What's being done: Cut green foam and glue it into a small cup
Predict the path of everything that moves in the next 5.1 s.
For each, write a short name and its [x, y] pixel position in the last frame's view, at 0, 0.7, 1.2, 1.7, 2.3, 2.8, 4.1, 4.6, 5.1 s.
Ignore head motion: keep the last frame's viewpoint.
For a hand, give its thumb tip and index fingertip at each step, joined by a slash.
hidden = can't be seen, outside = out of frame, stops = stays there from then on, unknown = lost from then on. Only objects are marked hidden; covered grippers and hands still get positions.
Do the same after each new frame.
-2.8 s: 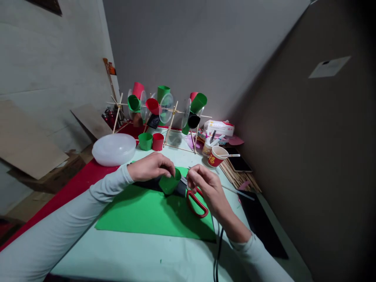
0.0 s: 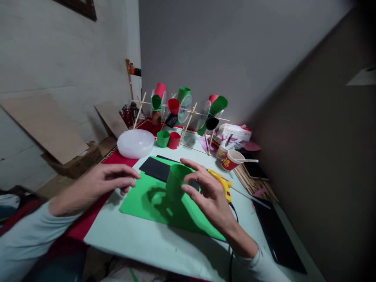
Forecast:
green foam cup: [178, 183] [207, 169] [187, 158] [185, 163] [183, 164] [191, 170] [188, 174] stops
red-handled scissors: [212, 194] [212, 194] [210, 187] [205, 185] [215, 181] [208, 195] [210, 193] [211, 193] [215, 194]
left hand: [135, 181]/[138, 180] [205, 174]/[204, 169] [180, 159]/[182, 153] [183, 160]/[182, 160] [183, 164]/[178, 165] [190, 171]/[193, 167] [191, 175]/[190, 165] [191, 175]/[192, 168] [190, 174]/[195, 173]
right hand: [183, 187]/[182, 188] [215, 178]/[215, 179] [214, 195]/[214, 196] [212, 198]/[206, 187] [213, 193]/[215, 175] [198, 209]/[203, 185] [205, 198]/[203, 189] [208, 196]/[202, 192] [205, 200]/[206, 192]

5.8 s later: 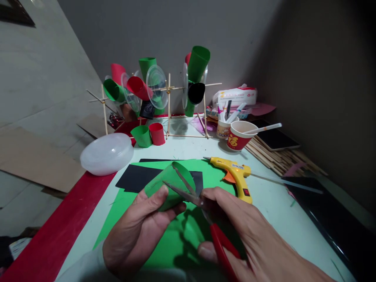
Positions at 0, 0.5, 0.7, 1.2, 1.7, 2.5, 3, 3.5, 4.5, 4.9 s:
green foam cup: [170, 186] [171, 187] [172, 187] [172, 190] [173, 190] [153, 169] [147, 165] [148, 171] [190, 195] [179, 204]
red-handled scissors: [210, 219] [210, 220] [210, 218] [210, 220] [211, 219] [218, 200] [192, 217] [188, 230] stops
left hand: [170, 181]/[174, 168] [173, 182]/[171, 161] [172, 183]/[172, 163] [174, 184]/[180, 176] [177, 189]/[173, 165] [141, 161]/[150, 148] [133, 160]/[137, 144] [140, 176]/[136, 161] [155, 172]/[164, 166] [185, 196]/[178, 188]
right hand: [204, 233]/[201, 211] [202, 223]/[201, 216] [206, 225]/[202, 218] [210, 224]/[204, 226] [213, 221]/[208, 233] [211, 208]/[207, 202] [199, 224]/[185, 214] [200, 220]/[184, 206] [203, 185]/[209, 156] [187, 200]/[192, 171]

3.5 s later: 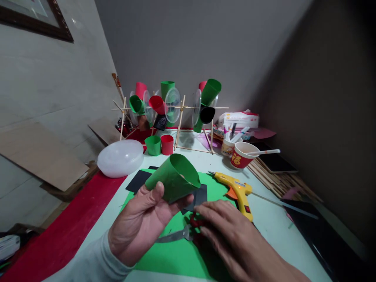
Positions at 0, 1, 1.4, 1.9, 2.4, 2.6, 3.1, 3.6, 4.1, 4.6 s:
green foam cup: [175, 178] [202, 202] [192, 210] [187, 204] [187, 196] [193, 193] [188, 218] [189, 215] [183, 204] [159, 199]
left hand: [169, 181]/[166, 168] [175, 179]/[179, 175] [198, 203]/[190, 196] [189, 199]/[180, 198] [183, 216]/[208, 202] [191, 225]/[210, 202] [190, 193]/[185, 191] [191, 195]/[184, 197] [181, 183]/[176, 184] [159, 177]/[158, 178]
right hand: [206, 228]/[193, 214] [213, 195]/[219, 171] [199, 206]/[204, 182] [205, 198]/[205, 188] [193, 218]/[184, 201] [205, 204]/[194, 188] [202, 213]/[193, 199] [205, 210]/[196, 200] [221, 199]/[219, 206] [215, 215]/[216, 233]

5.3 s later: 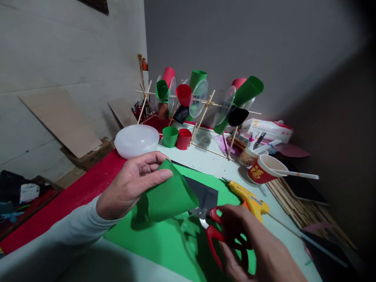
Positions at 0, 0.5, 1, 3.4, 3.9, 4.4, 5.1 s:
green foam cup: [170, 193] [176, 207] [184, 223] [184, 221] [183, 220] [185, 221] [172, 207]
red-handled scissors: [214, 227] [228, 234] [219, 249] [218, 248] [230, 236] [235, 240] [255, 229]
left hand: [174, 171]/[168, 170] [183, 184]/[176, 184] [191, 200]/[186, 198] [195, 198]/[185, 194] [192, 195]/[185, 192] [192, 198]/[195, 192] [188, 186]/[186, 183]
right hand: [220, 235]/[213, 213] [219, 261]/[220, 209] [210, 278]/[205, 234] [213, 249]/[208, 255] [219, 235]/[216, 244] [215, 242]/[214, 221] [232, 214]/[232, 210]

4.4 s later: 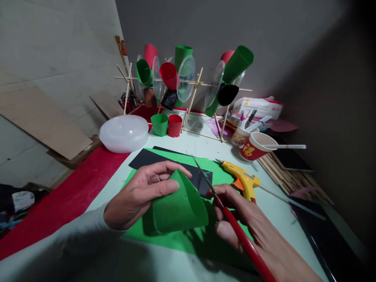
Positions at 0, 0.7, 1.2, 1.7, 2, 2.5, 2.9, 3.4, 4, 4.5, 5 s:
green foam cup: [179, 204] [165, 193] [158, 205] [134, 153] [179, 150] [196, 143] [201, 142] stops
red-handled scissors: [228, 214] [239, 196] [231, 199] [195, 220] [189, 226] [184, 221] [185, 218] [218, 177] [213, 180] [220, 178] [218, 190]
left hand: [184, 181]/[187, 175] [179, 170]/[178, 168] [150, 236]/[180, 187] [143, 145]/[152, 138] [189, 124]/[186, 148] [202, 134]/[198, 132] [201, 120]/[197, 120] [208, 170]/[203, 155] [215, 173]/[204, 168] [160, 152]/[150, 146] unknown
right hand: [210, 219]/[209, 200] [225, 191]/[225, 187] [220, 199]/[221, 190] [205, 239]/[202, 228] [202, 250]/[194, 236] [198, 245]/[195, 227] [201, 237]/[197, 223] [231, 198]/[244, 181] [222, 200]/[236, 189] [227, 198]/[241, 187] [217, 197]/[227, 188]

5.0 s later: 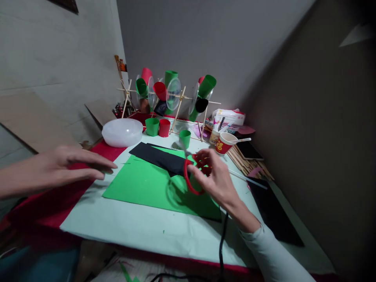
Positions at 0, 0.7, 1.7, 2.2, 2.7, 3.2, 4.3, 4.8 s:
red-handled scissors: [194, 168] [165, 193] [171, 196] stops
yellow hot glue gun with glue stick: [219, 161] [219, 161] [216, 162] [217, 166] [226, 163] [228, 154] [231, 158] [249, 153]
right hand: [189, 166]/[196, 160] [166, 200]/[169, 197] [220, 171]/[221, 169] [229, 170]/[227, 169] [233, 167]/[228, 164] [238, 159]/[233, 159] [233, 169]/[236, 174] [227, 164]/[224, 166]

